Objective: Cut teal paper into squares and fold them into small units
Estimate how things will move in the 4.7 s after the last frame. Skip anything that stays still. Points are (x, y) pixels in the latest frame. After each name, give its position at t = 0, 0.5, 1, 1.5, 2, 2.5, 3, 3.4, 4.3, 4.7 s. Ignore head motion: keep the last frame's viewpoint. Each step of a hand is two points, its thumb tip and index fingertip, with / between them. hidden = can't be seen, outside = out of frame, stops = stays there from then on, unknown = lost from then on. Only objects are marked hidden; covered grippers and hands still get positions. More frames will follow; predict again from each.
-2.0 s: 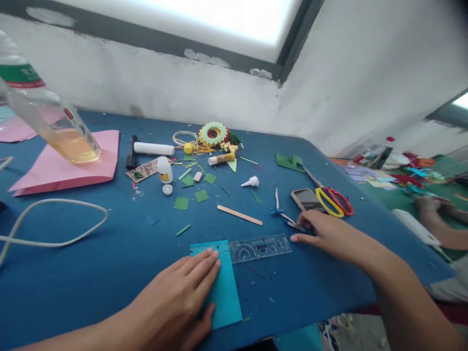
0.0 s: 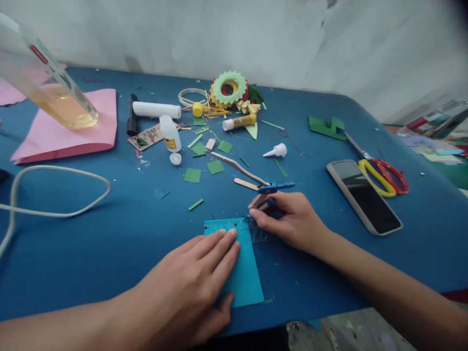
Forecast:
teal paper: (241, 263) (241, 263) (241, 263) (241, 263) (241, 263) (241, 263) (241, 263) (241, 263) (231, 262) (247, 273)
clear plastic ruler: (257, 230) (257, 230) (257, 230) (257, 230) (257, 230) (257, 230) (257, 230) (257, 230) (269, 238) (242, 218)
blue and silver drawing compass: (266, 189) (268, 180) (265, 186) (229, 189) (229, 192) (229, 193) (260, 188) (271, 187) (302, 201) (290, 248)
left hand: (231, 290)/(244, 248) (231, 295)/(243, 249) (232, 293)/(243, 249) (233, 294)/(242, 248) (235, 294)/(242, 248) (235, 291)/(242, 247) (233, 292)/(244, 247) (232, 292)/(242, 246) (230, 269)/(219, 236) (239, 289)/(207, 282)
right hand: (251, 211)/(253, 216) (252, 207)/(254, 210) (251, 211)/(251, 213) (216, 216)/(217, 217) (215, 217)/(214, 216) (216, 215)/(216, 219) (244, 211)/(245, 215) (253, 211)/(253, 216) (315, 211)/(307, 202) (280, 255)/(300, 229)

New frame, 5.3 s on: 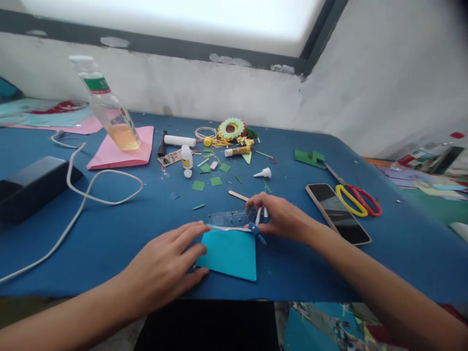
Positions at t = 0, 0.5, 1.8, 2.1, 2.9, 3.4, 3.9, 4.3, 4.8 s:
teal paper: (228, 253) (232, 236) (236, 241) stops
clear plastic ruler: (235, 219) (246, 225) (246, 221) (245, 219) (247, 224) stops
blue and silver drawing compass: (253, 229) (258, 240) (256, 240) (275, 221) (274, 233) stops
left hand: (203, 264)/(203, 258) (227, 265)/(232, 258) (211, 229)/(218, 239) (208, 238)/(221, 238) (212, 248)/(223, 245) (211, 251)/(223, 246) (210, 250)/(225, 243) (210, 252)/(224, 244) (219, 247)/(226, 237)
right hand: (253, 225)/(250, 210) (252, 233)/(255, 221) (251, 232)/(258, 223) (259, 218)/(273, 212) (260, 230)/(272, 219) stops

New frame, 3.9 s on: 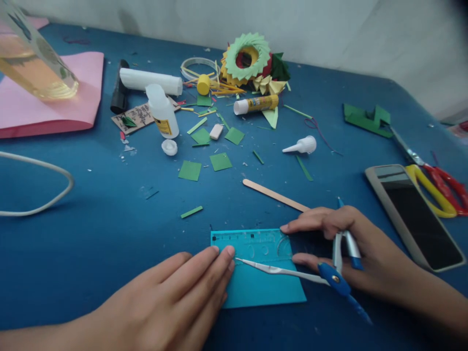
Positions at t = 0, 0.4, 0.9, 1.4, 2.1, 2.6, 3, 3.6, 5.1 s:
blue and silver drawing compass: (333, 279) (332, 281) (331, 283) (389, 276) (341, 200) (339, 209) (335, 214) (264, 195) (334, 204)
left hand: (212, 321)/(238, 288) (212, 316)/(236, 285) (229, 310)/(239, 274) (243, 324)/(241, 274) (248, 341)/(248, 273) (246, 346)/(248, 274) outside/(249, 271) outside/(247, 268) outside/(248, 274)
right hand: (299, 255)/(331, 245) (300, 259)/(330, 248) (300, 259)/(328, 247) (329, 243)/(351, 235) (280, 212)/(288, 233) (276, 217)/(282, 237) (274, 218)/(283, 238) (214, 217)/(225, 235) (271, 218)/(278, 234)

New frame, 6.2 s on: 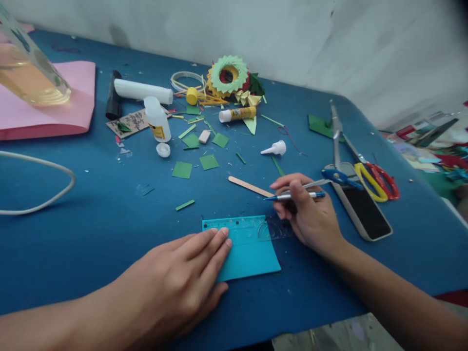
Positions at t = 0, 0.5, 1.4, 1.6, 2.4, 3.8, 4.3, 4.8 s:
teal paper: (240, 249) (239, 231) (236, 215) (236, 216) (233, 212) stops
clear plastic ruler: (262, 229) (265, 216) (260, 226) (261, 226) (261, 238) stops
blue and silver drawing compass: (336, 176) (368, 180) (332, 221) (328, 223) (334, 237) (339, 243) (337, 245) (335, 246)
left hand: (227, 281)/(234, 249) (227, 262)/(232, 230) (212, 254)/(226, 221) (214, 259)/(225, 202) (213, 269)/(221, 205) outside/(236, 276) (236, 349)/(234, 274) outside/(236, 269)
right hand: (288, 181)/(269, 192) (345, 164)/(307, 181) (283, 229)/(310, 209) (284, 230)/(308, 210) (286, 239)/(308, 218) (286, 238)/(312, 221) stops

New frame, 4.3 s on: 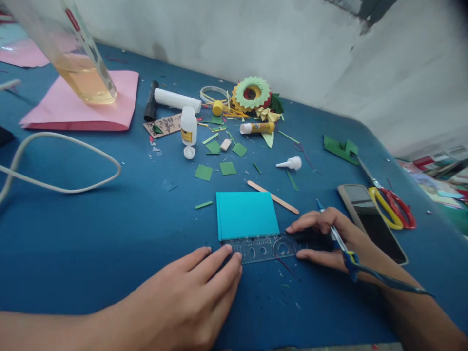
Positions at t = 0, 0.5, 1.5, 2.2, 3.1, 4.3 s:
blue and silver drawing compass: (351, 262) (349, 263) (346, 264) (300, 215) (258, 201) (283, 206)
left hand: (248, 346)/(246, 275) outside/(248, 271) outside/(249, 269) outside/(248, 265) (247, 346)/(248, 269) outside/(247, 265)
right hand: (299, 252)/(327, 237) (300, 252)/(325, 238) (299, 254)/(325, 240) (259, 218)/(250, 229) (226, 218)/(232, 235) (251, 220)/(254, 234)

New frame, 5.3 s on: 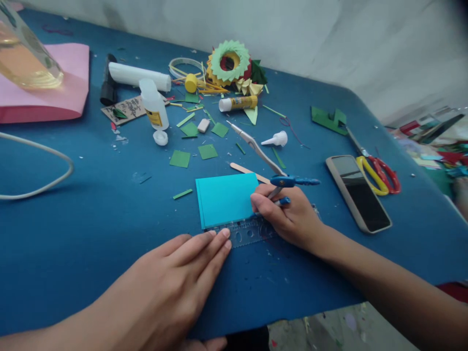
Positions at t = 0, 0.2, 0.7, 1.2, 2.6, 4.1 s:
teal paper: (228, 200) (228, 200) (228, 200) (230, 197) (258, 229) (260, 230)
clear plastic ruler: (257, 230) (257, 230) (257, 230) (257, 231) (287, 231) (286, 227)
blue and silver drawing compass: (282, 181) (282, 180) (349, 156) (320, 261) (341, 261) (339, 244)
left hand: (228, 324)/(235, 248) (228, 327)/(234, 250) (230, 332)/(234, 252) (224, 200)/(222, 172) (256, 287)/(258, 259) (253, 269)/(271, 242)
right hand: (254, 195)/(263, 217) (254, 195)/(264, 217) (304, 166)/(277, 184) (298, 249)/(319, 245) (320, 247)/(345, 245) (313, 231)/(338, 230)

